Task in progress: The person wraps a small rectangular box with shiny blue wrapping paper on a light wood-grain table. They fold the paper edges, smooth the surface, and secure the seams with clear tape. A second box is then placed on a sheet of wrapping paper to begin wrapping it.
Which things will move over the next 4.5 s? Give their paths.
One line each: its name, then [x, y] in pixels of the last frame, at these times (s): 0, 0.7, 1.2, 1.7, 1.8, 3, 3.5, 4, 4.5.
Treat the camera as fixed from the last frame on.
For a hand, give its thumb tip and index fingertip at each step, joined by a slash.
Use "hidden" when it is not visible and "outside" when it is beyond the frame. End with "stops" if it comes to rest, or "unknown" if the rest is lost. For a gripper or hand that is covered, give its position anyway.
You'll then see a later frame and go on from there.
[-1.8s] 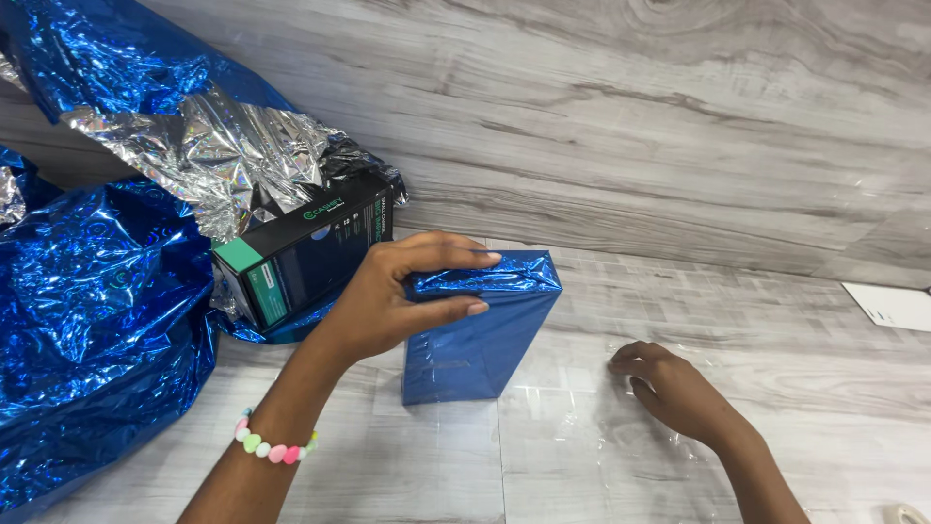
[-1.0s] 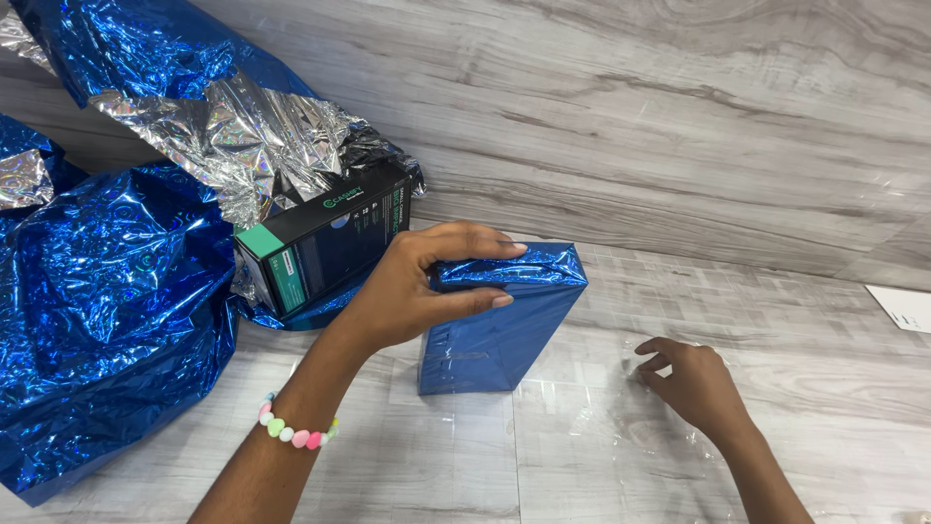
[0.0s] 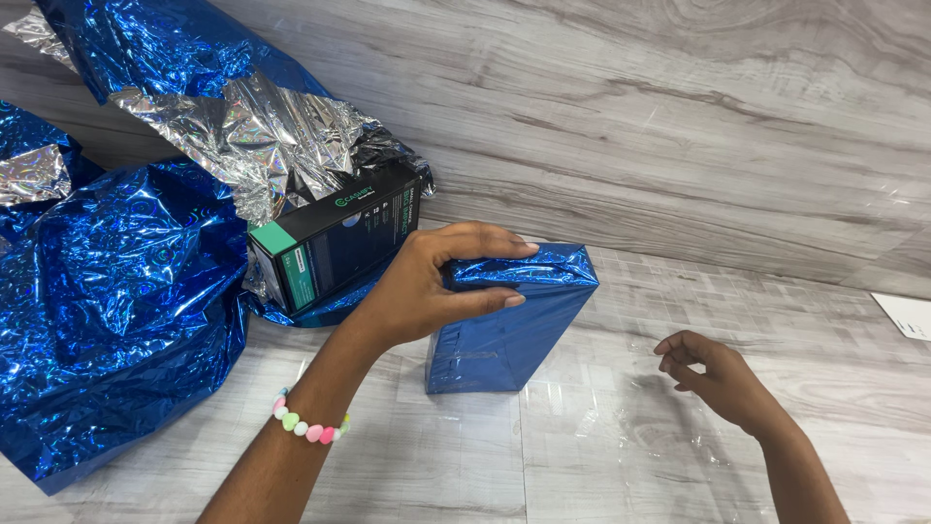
small blue foil-wrapped box: [505, 323] [508, 324] [512, 332] [518, 337] [518, 338] [516, 339] [508, 335] stops
piece of clear tape: [656, 362] [660, 392] [619, 323] [556, 281] [555, 282] [559, 281] [549, 281] stops
left hand: [517, 309]/[531, 255] [519, 311]/[537, 255] [540, 317]/[553, 266] [544, 321]/[548, 275] [545, 318]/[547, 276] [546, 329]/[564, 255] [538, 312]/[550, 258] stops
right hand: [668, 364]/[658, 356] [671, 386]/[670, 379] [633, 334]/[635, 314] [560, 257]/[561, 261] [559, 256]/[562, 262] [561, 233]/[556, 214] [551, 305]/[549, 299] [573, 295]/[577, 283] [553, 314]/[557, 306]

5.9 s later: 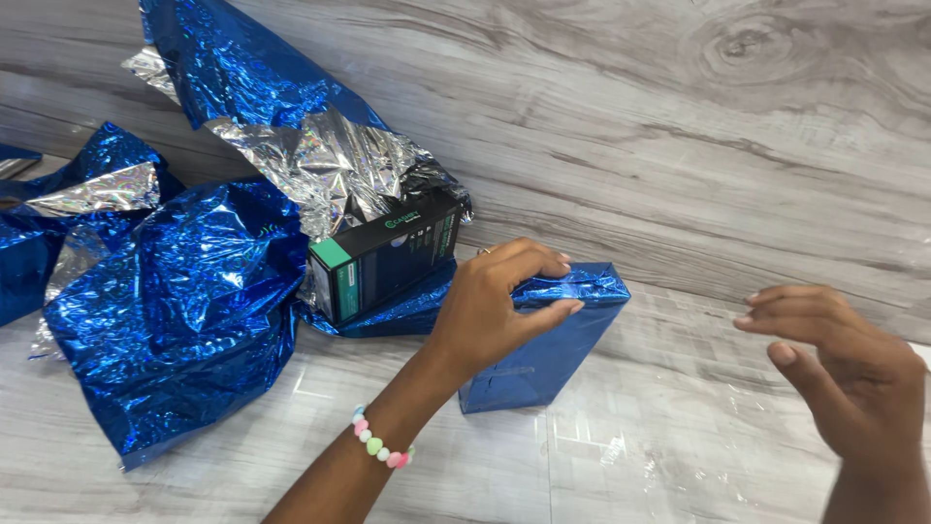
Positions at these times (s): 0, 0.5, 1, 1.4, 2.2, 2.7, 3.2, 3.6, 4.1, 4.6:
small blue foil-wrapped box: [541, 341] [537, 331] [538, 330] [537, 331] [538, 334] [539, 337] [558, 346] [558, 351] stops
piece of clear tape: hidden hidden [736, 396] [738, 390] [731, 385] [742, 355] [631, 328] [597, 319] stops
left hand: [575, 308]/[560, 279] [542, 318]/[551, 254] [545, 316]/[553, 255] [545, 318]/[554, 258] [546, 320]/[555, 260] [570, 328]/[554, 261] [622, 343]/[602, 297] [591, 330]/[582, 303] [596, 337]/[591, 320] [592, 330]/[595, 318]
right hand: [757, 340]/[750, 329] [773, 406]/[744, 371] [749, 400]/[745, 389] [747, 395]/[745, 390] [738, 390]/[737, 380] [754, 357]/[751, 339] [633, 345]/[640, 313] [612, 325]/[621, 300] [614, 324]/[630, 301] [606, 320]/[611, 302]

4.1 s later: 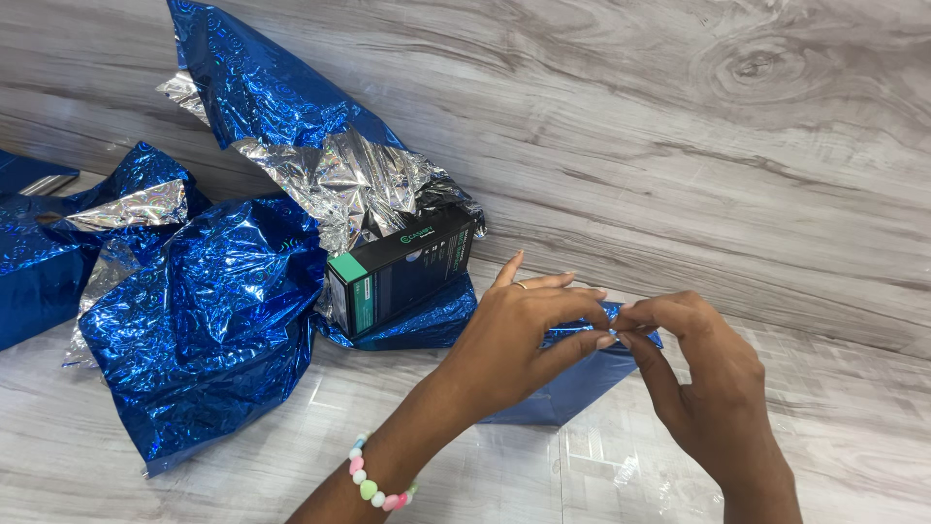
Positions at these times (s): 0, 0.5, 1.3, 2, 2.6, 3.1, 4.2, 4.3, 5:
piece of clear tape: [612, 330] [611, 324] [600, 296] [598, 279] [617, 292] [606, 290] [612, 298] stops
left hand: [606, 346]/[602, 330] [602, 340]/[605, 328] [602, 325]/[592, 317] [592, 291]/[582, 285] [600, 311]/[596, 238] [584, 298]/[577, 245] [576, 289]/[580, 268] [578, 292]/[581, 270] [587, 274]/[580, 255]
right hand: [624, 334]/[639, 311] [616, 330]/[620, 312] [608, 298]/[615, 303] [612, 260]/[612, 264] [643, 268]/[648, 272] [648, 280]/[633, 285] [649, 295]/[649, 309] [648, 297]/[648, 311] [635, 307]/[626, 310]

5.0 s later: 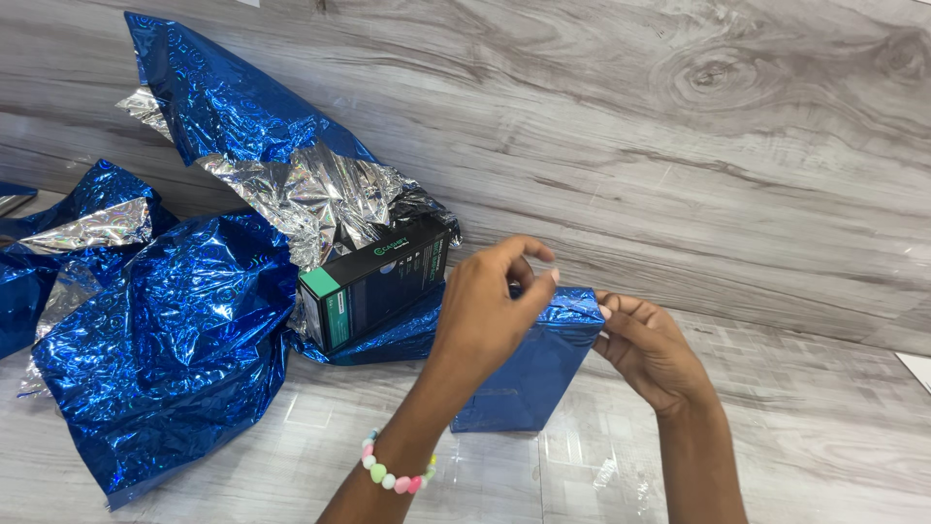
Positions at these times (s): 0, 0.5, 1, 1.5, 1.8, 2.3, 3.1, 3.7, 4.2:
small blue foil-wrapped box: [528, 361] [522, 360] [519, 358] [522, 350] [522, 345] [519, 345] [519, 346] [563, 370] [548, 378]
piece of clear tape: hidden hidden hidden hidden hidden [717, 404] [739, 398] [642, 328] [610, 355]
left hand: [555, 280]/[548, 262] [554, 296]/[544, 268] [546, 289]/[535, 276] [532, 283]/[517, 254] [525, 277]/[538, 264] [557, 299]/[535, 270] [538, 336]/[535, 255] [582, 414]/[573, 297] [562, 440]/[545, 282]
right hand: [605, 310]/[596, 313] [602, 301]/[594, 275] [567, 305]/[557, 290] [650, 284]/[628, 273] [718, 354]/[702, 339] [732, 408]/[716, 399] [737, 390]/[733, 384] [660, 316]/[658, 313] [638, 339]/[642, 354]

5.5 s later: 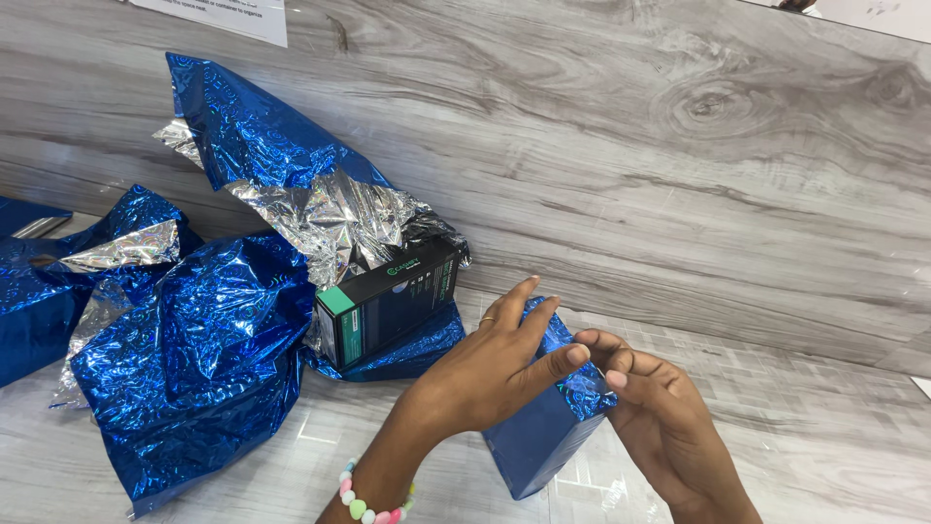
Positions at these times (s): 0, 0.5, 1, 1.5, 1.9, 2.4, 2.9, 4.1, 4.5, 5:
small blue foil-wrapped box: [547, 402] [546, 401] [539, 398] [538, 401] [539, 399] [537, 400] [536, 401] [556, 384] [551, 372] [523, 401]
left hand: [580, 353]/[545, 303] [579, 376]/[537, 302] [573, 373]/[535, 298] [570, 377]/[537, 298] [574, 379]/[541, 298] [569, 382]/[537, 300] [569, 381]/[538, 300] [534, 430]/[514, 345] [508, 406]/[499, 364] [469, 362]/[490, 379]
right hand: [619, 375]/[593, 374] [614, 377]/[602, 382] [608, 374]/[565, 373] [614, 357]/[583, 355] [615, 386]/[594, 378] [615, 384]/[580, 370] [594, 381]/[577, 370] [594, 398]/[607, 360] [577, 404]/[569, 380] [569, 428]/[557, 381]

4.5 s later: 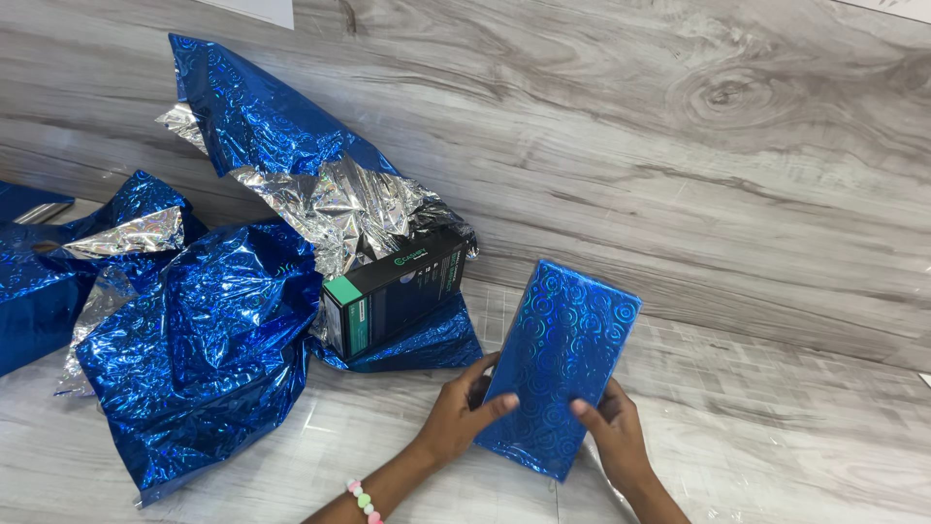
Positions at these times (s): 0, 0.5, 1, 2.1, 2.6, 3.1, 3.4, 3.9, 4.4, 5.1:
small blue foil-wrapped box: [557, 370] [529, 398] [578, 336] [574, 320] [572, 316] [593, 320] stops
black and green product box: [396, 293] [396, 293] [396, 293] [396, 293] [399, 288] [476, 316] [503, 357] [540, 381] [531, 432] [578, 448]
crumpled blue and silver wrapping sheet: [255, 263] [255, 263] [255, 263] [255, 263] [255, 263] [267, 319] [264, 359] [333, 357] [347, 327] [353, 295]
left hand: [513, 403]/[504, 360] [474, 357]/[495, 375] [488, 381]/[484, 363] [502, 414]/[499, 385] [395, 308]/[368, 259] [445, 365]/[453, 334] [472, 456]/[491, 430] [461, 412]/[440, 337] [425, 429]/[427, 357] [386, 320]/[388, 293]
right hand: [582, 401]/[574, 376] [574, 425]/[562, 378] [590, 373]/[606, 339] [552, 354]/[538, 319] [533, 356]/[539, 318] [505, 371]/[506, 329] [509, 396]/[501, 355] [577, 419]/[571, 363] [532, 481]/[516, 377] [581, 499]/[549, 378]

